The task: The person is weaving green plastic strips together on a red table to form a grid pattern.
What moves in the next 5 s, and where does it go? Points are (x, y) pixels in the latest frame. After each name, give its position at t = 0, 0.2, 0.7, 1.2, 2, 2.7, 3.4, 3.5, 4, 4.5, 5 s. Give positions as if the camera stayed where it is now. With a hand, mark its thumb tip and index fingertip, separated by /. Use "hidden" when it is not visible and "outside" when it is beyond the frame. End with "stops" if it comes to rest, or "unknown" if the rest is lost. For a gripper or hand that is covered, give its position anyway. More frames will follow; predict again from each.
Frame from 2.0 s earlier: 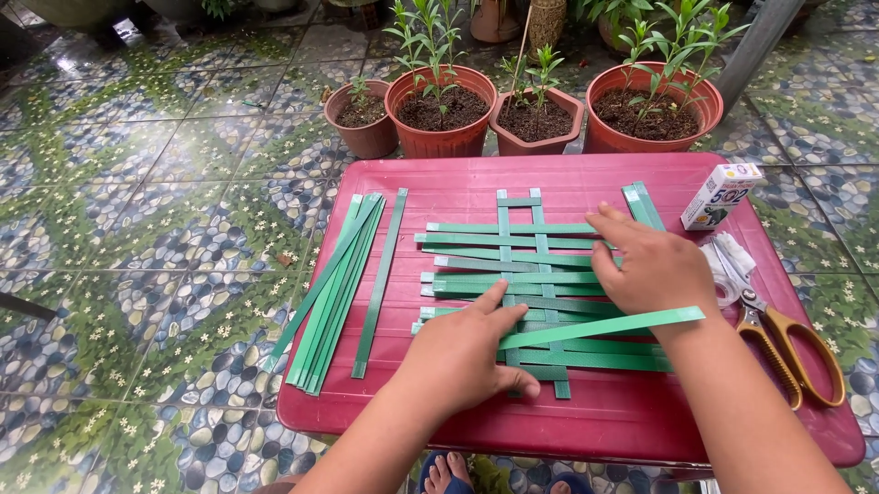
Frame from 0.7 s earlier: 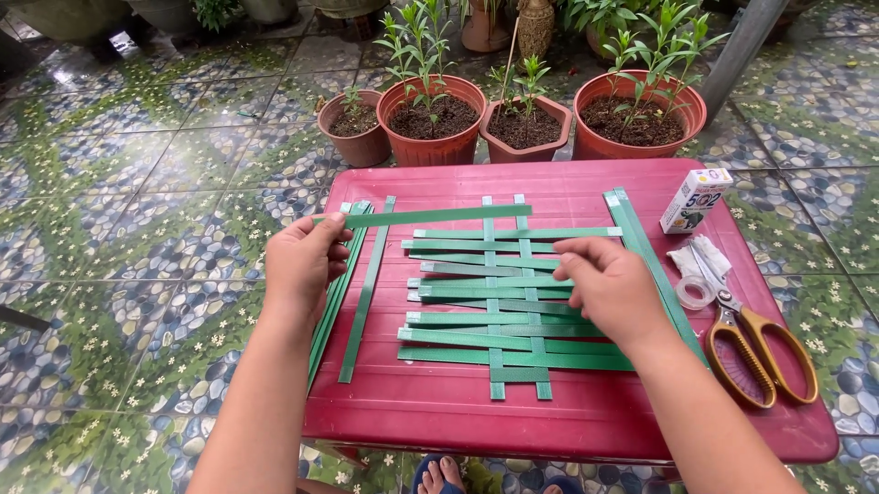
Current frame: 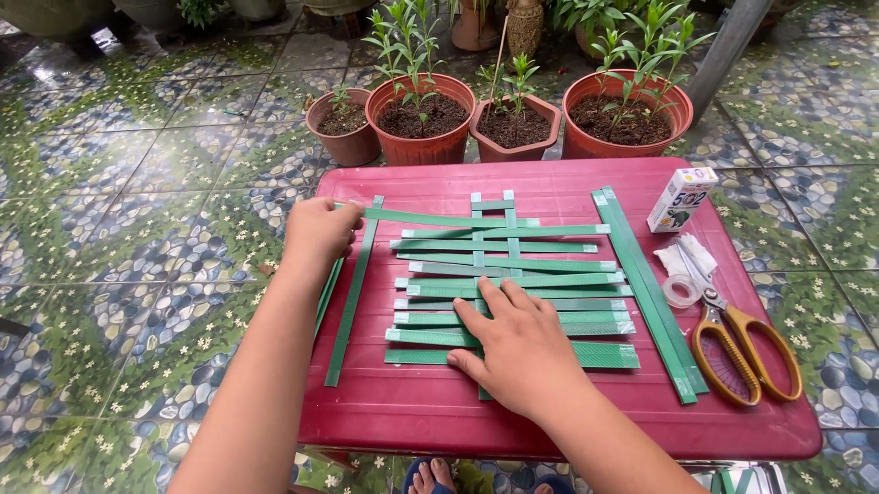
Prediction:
light green plastic strip: (437, 220) (477, 220) (491, 218) (501, 231) stops
dark green plastic strip: (354, 288) (354, 288) (354, 288) (354, 288) (354, 288) (364, 275) (516, 262) (536, 272) (663, 203) (595, 194) (528, 207)
left hand: (356, 210)/(357, 227) (406, 219)/(393, 234) (483, 232)/(471, 197) (512, 258)/(497, 221) (336, 292)/(328, 289) (343, 306)/(333, 299) (440, 291)/(458, 287) (454, 298)/(472, 298) (498, 375)/(488, 298) (497, 401)/(493, 307) (492, 403)/(493, 308)
right hand: (450, 353)/(457, 303) (449, 352)/(457, 302) (449, 353)/(458, 303) (452, 354)/(463, 316) (449, 352)/(457, 301) (449, 353)/(459, 302) (556, 248)/(540, 234) (570, 236)/(543, 236) (742, 175)/(695, 188) (652, 159)/(626, 177) (627, 178)/(627, 192)

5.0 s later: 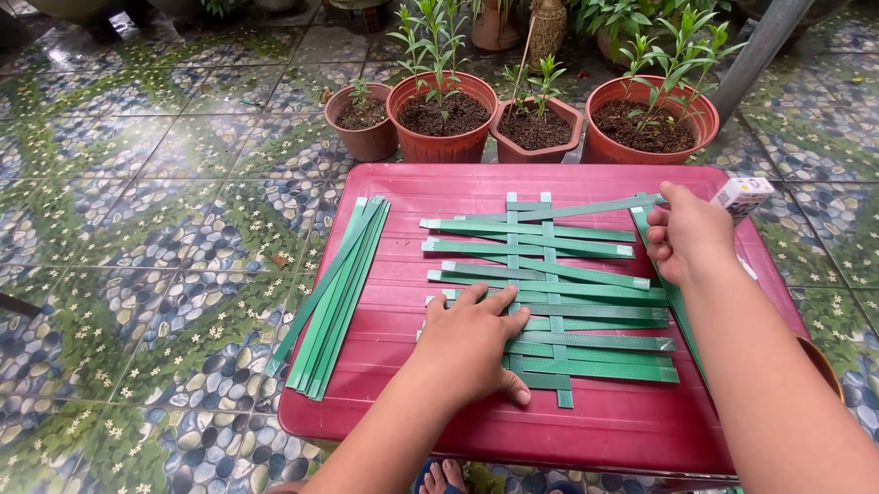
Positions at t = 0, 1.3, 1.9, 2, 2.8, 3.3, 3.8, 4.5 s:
dark green plastic strip: (560, 211) (534, 220) stops
left hand: (526, 409)/(526, 312) (510, 376)/(509, 307) (508, 388)/(498, 356) (519, 402)/(500, 361) (516, 411)/(485, 372) (412, 333)/(420, 328) (418, 346)/(422, 345) (427, 353)/(429, 346)
right hand: (666, 186)/(665, 200) (647, 332)/(637, 317) (603, 377)/(601, 363) (595, 381)/(597, 364) (566, 408)/(571, 366) (625, 364)/(624, 348) (642, 357)/(639, 347) (656, 372)/(657, 356)

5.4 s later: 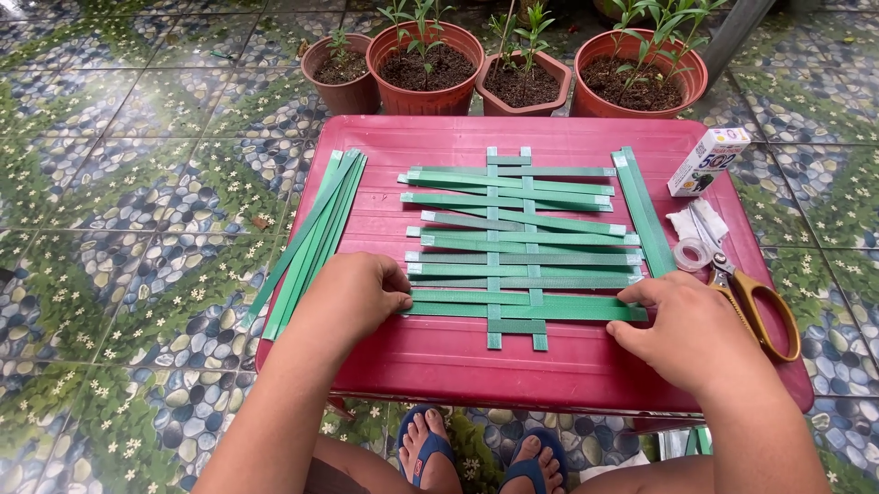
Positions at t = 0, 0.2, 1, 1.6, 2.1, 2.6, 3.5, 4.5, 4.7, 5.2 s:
left hand: (406, 304)/(404, 301) (411, 303)/(411, 282) (424, 296)/(410, 265) (427, 304)/(415, 275) (434, 307)/(422, 254) (434, 310)/(414, 269) (518, 358)/(486, 261) (524, 349)/(489, 267) (526, 348)/(489, 266) (523, 354)/(487, 263)
right hand: (613, 325)/(621, 300) (618, 305)/(621, 282) (613, 298)/(624, 273) (608, 302)/(612, 284) (603, 299)/(614, 270) (582, 315)/(610, 274) (511, 342)/(536, 268) (510, 339)/(534, 276) (509, 339)/(534, 274) (511, 339)/(540, 263)

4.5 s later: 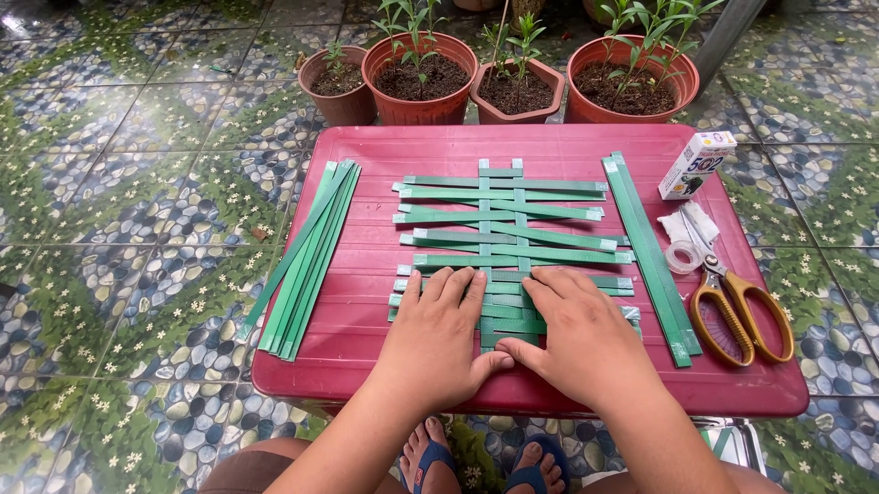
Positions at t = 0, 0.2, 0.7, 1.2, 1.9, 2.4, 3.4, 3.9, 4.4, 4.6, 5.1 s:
left hand: (517, 355)/(481, 273) (518, 353)/(481, 272) (516, 360)/(479, 269) (518, 358)/(478, 265) (519, 356)/(470, 261) (518, 355)/(465, 261) (519, 355)/(451, 259) (518, 356)/(470, 266) stops
right hand: (504, 345)/(527, 281) (502, 345)/(526, 280) (505, 345)/(532, 268) (503, 344)/(532, 268) (503, 347)/(534, 272) (503, 345)/(536, 268) (503, 343)/(544, 272) (501, 342)/(540, 267) (501, 344)/(535, 269) stops

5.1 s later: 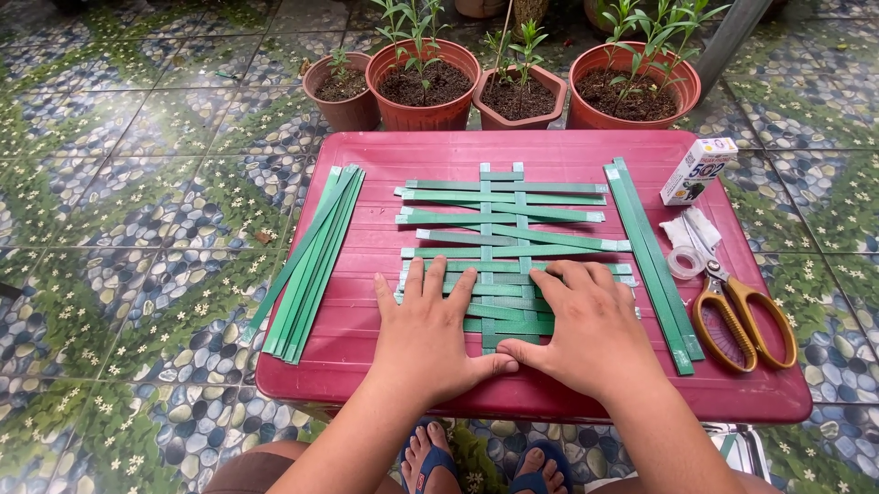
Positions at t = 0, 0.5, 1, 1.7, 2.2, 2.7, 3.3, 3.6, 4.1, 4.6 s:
left hand: (520, 360)/(471, 267) (526, 368)/(479, 257) (527, 366)/(478, 255) (522, 355)/(472, 251) (525, 353)/(470, 254) (526, 328)/(467, 244) (509, 296)/(462, 227) (510, 297)/(467, 226) (511, 293)/(466, 231) (502, 278)/(461, 220)
right hand: (503, 347)/(534, 273) (499, 335)/(534, 259) (501, 337)/(535, 264) (498, 314)/(535, 259) (502, 307)/(531, 253) (515, 279)/(541, 235) (511, 274)/(535, 236) (508, 283)/(533, 238) (509, 283)/(534, 237) (513, 266)/(537, 228)

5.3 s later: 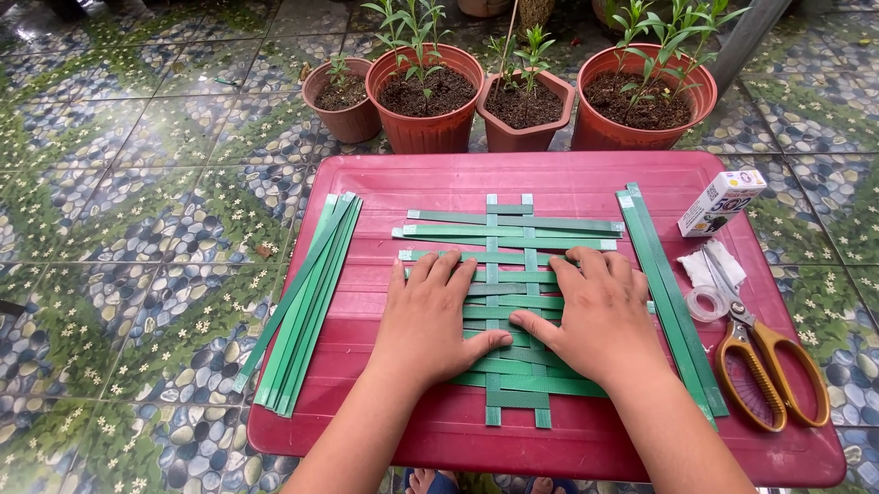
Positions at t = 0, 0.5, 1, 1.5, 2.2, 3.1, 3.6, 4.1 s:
left hand: (509, 334)/(472, 263) (509, 334)/(473, 268) (507, 330)/(478, 267) (508, 329)/(482, 269) (502, 329)/(481, 283) (487, 317)/(468, 284) (490, 320)/(471, 277) (491, 320)/(470, 276)
right hand: (519, 311)/(557, 266) (517, 314)/(557, 270) (518, 314)/(543, 273) (552, 295)/(574, 268) (553, 300)/(564, 277) (577, 302)/(578, 281) (584, 279)/(584, 270) (576, 298)/(573, 284)

